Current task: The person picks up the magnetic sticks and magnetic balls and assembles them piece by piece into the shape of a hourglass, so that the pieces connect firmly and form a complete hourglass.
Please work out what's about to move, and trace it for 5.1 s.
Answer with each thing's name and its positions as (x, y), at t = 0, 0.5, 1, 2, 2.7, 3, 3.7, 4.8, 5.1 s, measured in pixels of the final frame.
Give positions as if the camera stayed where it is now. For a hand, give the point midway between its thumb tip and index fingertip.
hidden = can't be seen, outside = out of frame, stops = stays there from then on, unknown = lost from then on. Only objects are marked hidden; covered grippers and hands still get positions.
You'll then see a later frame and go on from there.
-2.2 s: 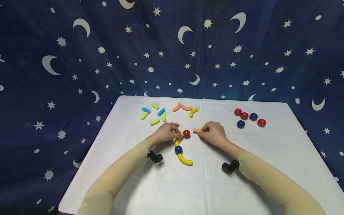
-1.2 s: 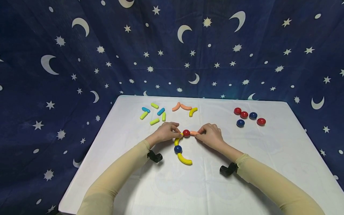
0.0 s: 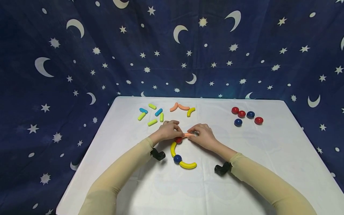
red magnetic ball: (259, 121) (259, 121) (259, 121) (259, 121) (259, 121) (261, 121) (220, 128) (197, 141) (197, 140)
right hand: (189, 136) (190, 137) (199, 132) (269, 119) (264, 122) (265, 121) (222, 129) (199, 143) (198, 142)

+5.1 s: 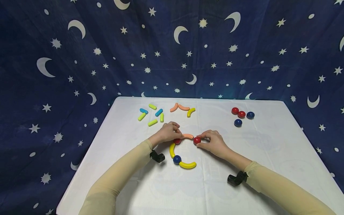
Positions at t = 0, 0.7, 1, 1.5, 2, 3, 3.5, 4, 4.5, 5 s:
assembly of yellow curved magnetic sticks and balls: (177, 159) (177, 159) (176, 160) (176, 161) (179, 161) (192, 150) (192, 149) (192, 148) (193, 147) (193, 144)
red magnetic ball: (197, 140) (195, 140) (192, 140) (191, 139) (190, 139) (190, 135) (191, 135) (194, 134) (193, 134) (199, 133)
left hand: (183, 138) (183, 137) (185, 137) (184, 137) (183, 137) (182, 139) (184, 138) (186, 136) (182, 145) (182, 138)
right hand: (198, 142) (197, 142) (194, 141) (195, 153) (193, 164) (205, 145) (203, 144) (202, 140) (201, 133) (202, 133)

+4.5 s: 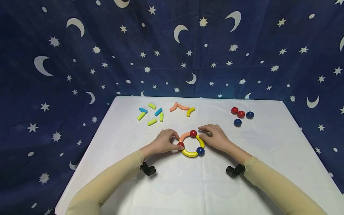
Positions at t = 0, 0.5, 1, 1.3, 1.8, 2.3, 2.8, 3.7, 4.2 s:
assembly of yellow curved magnetic sticks and balls: (192, 147) (192, 144) (195, 140) stops
pink curved magnetic stick: (184, 136) (189, 132) (197, 128) stops
red magnetic ball: (193, 134) (199, 133) (206, 134) stops
left hand: (182, 145) (182, 138) (188, 128) (188, 127) (188, 127) (168, 121) (150, 123) stops
right hand: (200, 133) (202, 133) (208, 134) stops

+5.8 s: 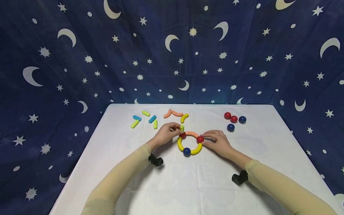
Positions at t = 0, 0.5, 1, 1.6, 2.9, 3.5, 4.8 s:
pink curved magnetic stick: (192, 134) (192, 134) (192, 133) (192, 134) (195, 149) stops
red magnetic ball: (200, 139) (200, 139) (200, 139) (200, 140) (183, 154) stops
lime green short magnetic stick: (182, 128) (182, 128) (182, 129) (182, 128) (198, 136) stops
left hand: (183, 131) (183, 132) (181, 144) (187, 153) (178, 136) (179, 135) (135, 120)
right hand: (203, 140) (203, 140) (203, 140) (203, 140) (192, 158) (202, 141) (200, 141)

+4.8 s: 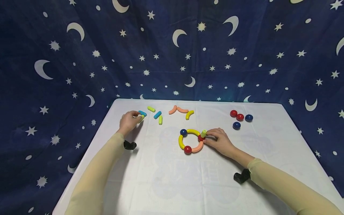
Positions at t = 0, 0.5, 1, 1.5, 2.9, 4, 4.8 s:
pink curved magnetic stick: (198, 148) (198, 148) (198, 148) (198, 148) (198, 148) (198, 148) (188, 146)
red magnetic ball: (188, 150) (188, 150) (188, 150) (188, 150) (188, 150) (188, 149) (181, 138)
lime green short magnetic stick: (141, 119) (141, 118) (143, 118) (160, 119) (184, 127) (184, 127) (195, 122)
left hand: (141, 115) (140, 119) (142, 119) (161, 121) (185, 128) (187, 150) (182, 138)
right hand: (205, 139) (205, 139) (205, 138) (205, 139) (205, 138) (205, 138) (204, 145)

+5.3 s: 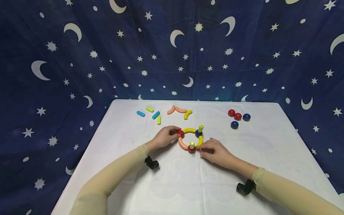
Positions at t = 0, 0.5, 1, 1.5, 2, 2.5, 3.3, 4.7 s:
blue short magnetic stick: (141, 113) (141, 113) (141, 113) (141, 113) (141, 113) (142, 114) (148, 116) (180, 128)
left hand: (181, 133) (182, 133) (182, 133) (180, 131) (151, 113) (141, 113) (149, 117) (181, 131)
right hand: (200, 151) (205, 133) stops

